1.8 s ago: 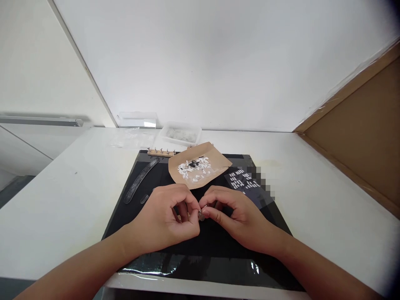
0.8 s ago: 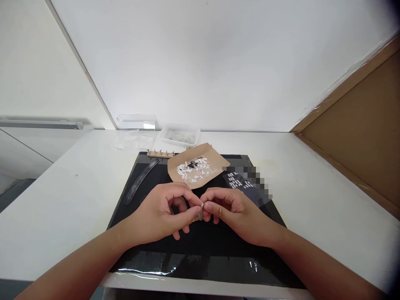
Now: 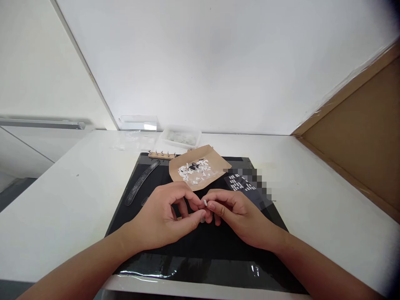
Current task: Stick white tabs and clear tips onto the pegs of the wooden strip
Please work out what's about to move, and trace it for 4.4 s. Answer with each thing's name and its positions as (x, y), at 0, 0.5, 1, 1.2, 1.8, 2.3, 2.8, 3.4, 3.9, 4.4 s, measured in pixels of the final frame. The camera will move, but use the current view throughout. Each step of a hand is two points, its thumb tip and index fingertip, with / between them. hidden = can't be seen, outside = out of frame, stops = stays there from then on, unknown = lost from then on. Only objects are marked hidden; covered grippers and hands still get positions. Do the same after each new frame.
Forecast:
small white adhesive tab: (205, 203) (205, 206) (205, 207) (205, 206) (205, 196) (207, 195) (204, 205) (192, 217) stops
left hand: (202, 213)/(202, 210) (206, 215)/(203, 215) (204, 209)/(203, 214) (203, 208)/(201, 214) (179, 179)/(180, 182) (180, 178)/(178, 182) (190, 236)/(183, 203) (188, 243)/(183, 214) (186, 243)/(181, 216) (184, 242)/(176, 220)
right hand: (204, 201)/(202, 214) (205, 205)/(202, 217) (205, 205)/(200, 217) (205, 204)/(199, 216) (207, 198)/(198, 200) (208, 196)/(207, 202) (203, 207)/(199, 205) (196, 214)/(192, 216) (194, 219)/(191, 220) (194, 218)/(191, 218)

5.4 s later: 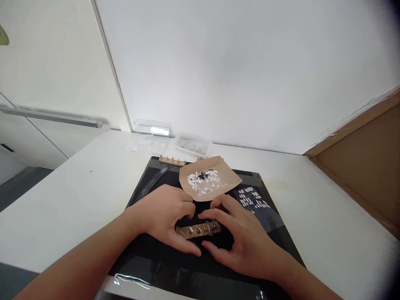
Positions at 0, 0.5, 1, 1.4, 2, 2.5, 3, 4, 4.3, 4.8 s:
clear nail tip: hidden (165, 200) (165, 200) (166, 200) (178, 198) (212, 215) (213, 216) (201, 230) stops
left hand: (200, 254)/(186, 222) (162, 165)/(160, 170) (170, 186)/(169, 188) (164, 203)/(167, 198) (177, 200)/(172, 201) (216, 219)/(210, 217) (220, 223)/(212, 220) (194, 198)/(190, 201) (191, 203)/(191, 203) (196, 222)/(194, 217)
right hand: (210, 240)/(202, 218) (242, 192)/(229, 189) (229, 191)/(229, 194) (227, 193)/(228, 198) (225, 204)/(230, 211) (211, 222)/(210, 206) (211, 223)/(211, 208) (204, 237)/(197, 223) stops

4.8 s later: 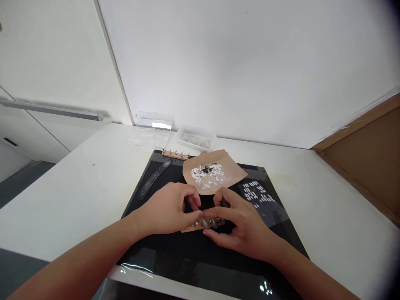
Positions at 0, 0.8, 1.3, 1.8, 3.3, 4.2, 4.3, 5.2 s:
left hand: (200, 215)/(198, 210) (204, 219)/(199, 218) (207, 222)/(199, 216) (207, 226)/(200, 214) (205, 221)/(204, 221) (203, 220)/(203, 220) (203, 220)/(203, 221) (186, 176)/(182, 177)
right hand: (207, 227)/(201, 215) (209, 228)/(202, 215) (209, 229)/(203, 216) (208, 235)/(205, 214) (211, 230)/(212, 238) (209, 229)/(210, 231) (208, 228)/(209, 230) (221, 218)/(223, 224)

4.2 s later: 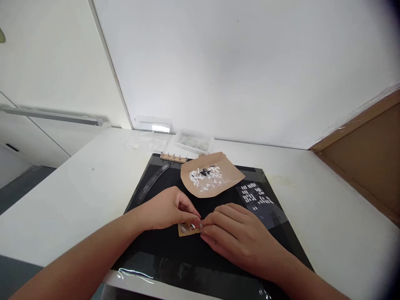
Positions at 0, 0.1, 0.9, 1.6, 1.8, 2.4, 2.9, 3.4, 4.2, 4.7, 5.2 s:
clear sheet of white adhesive tabs: (259, 202) (259, 202) (259, 202) (259, 202) (259, 202) (259, 202) (259, 202) (259, 202) (259, 202) (259, 202) (267, 203)
left hand: (201, 223)/(201, 224) (200, 223)/(201, 224) (184, 179)/(180, 180) (184, 181)/(183, 183) (184, 181)/(182, 183) (184, 179)/(185, 182) (185, 177)/(189, 179) (201, 199)/(199, 187) (190, 179)/(191, 180) stops
right hand: (206, 232)/(207, 234) (206, 232)/(207, 233) (219, 221)/(220, 227) (200, 236)/(196, 226) (202, 232)/(197, 227) (231, 211)/(233, 223) (258, 207)/(261, 230) (234, 199)/(235, 198) (258, 181)/(260, 183) (256, 189)/(251, 193) (259, 187)/(262, 193)

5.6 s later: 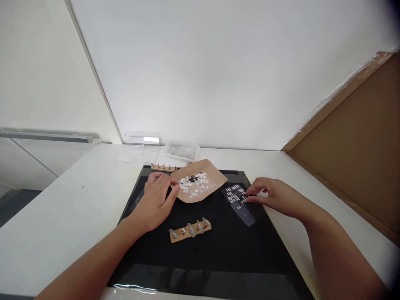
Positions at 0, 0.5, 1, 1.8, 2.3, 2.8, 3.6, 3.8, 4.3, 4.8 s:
clear sheet of white adhesive tabs: (239, 202) (239, 202) (240, 201) (239, 200) (239, 202) (237, 202) (236, 205) (246, 205) (241, 202) (211, 220)
left hand: (178, 186)/(178, 188) (178, 187)/(178, 189) (178, 187)/(178, 190) (178, 187)/(178, 189) (178, 187)/(178, 188) (172, 182)/(180, 187) (172, 183)/(180, 187) (173, 183)/(181, 187) (185, 202)/(194, 193) (205, 227)/(208, 220)
right hand: (245, 197)/(246, 196) (244, 197)/(246, 198) (245, 196)/(247, 198) (243, 196)/(244, 193) (239, 198)/(242, 189) (230, 203)/(236, 187) (232, 201)/(235, 183) (236, 189)/(240, 187) (230, 183)/(241, 183) (210, 204)/(222, 209)

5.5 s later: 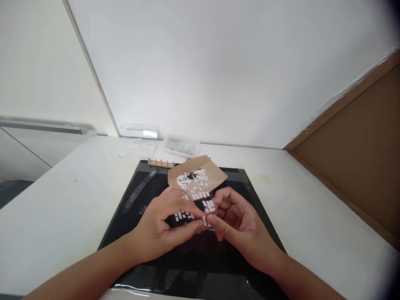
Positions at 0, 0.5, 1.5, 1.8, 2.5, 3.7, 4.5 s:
clear sheet of white adhesive tabs: (198, 214) (196, 212) (199, 210) (199, 210) (195, 221) (203, 209) (205, 198)
left hand: (203, 223)/(204, 218) (199, 218)/(202, 219) (201, 218)/(202, 217) (199, 216)/(202, 217) (194, 207)/(198, 207) (179, 185)/(183, 184) (178, 183)/(177, 184)
right hand: (208, 214)/(215, 208) (207, 210)/(217, 209) (206, 211)/(221, 214) (206, 210)/(221, 214) (206, 209)/(220, 214) (218, 197)/(231, 204) (218, 194)/(232, 202)

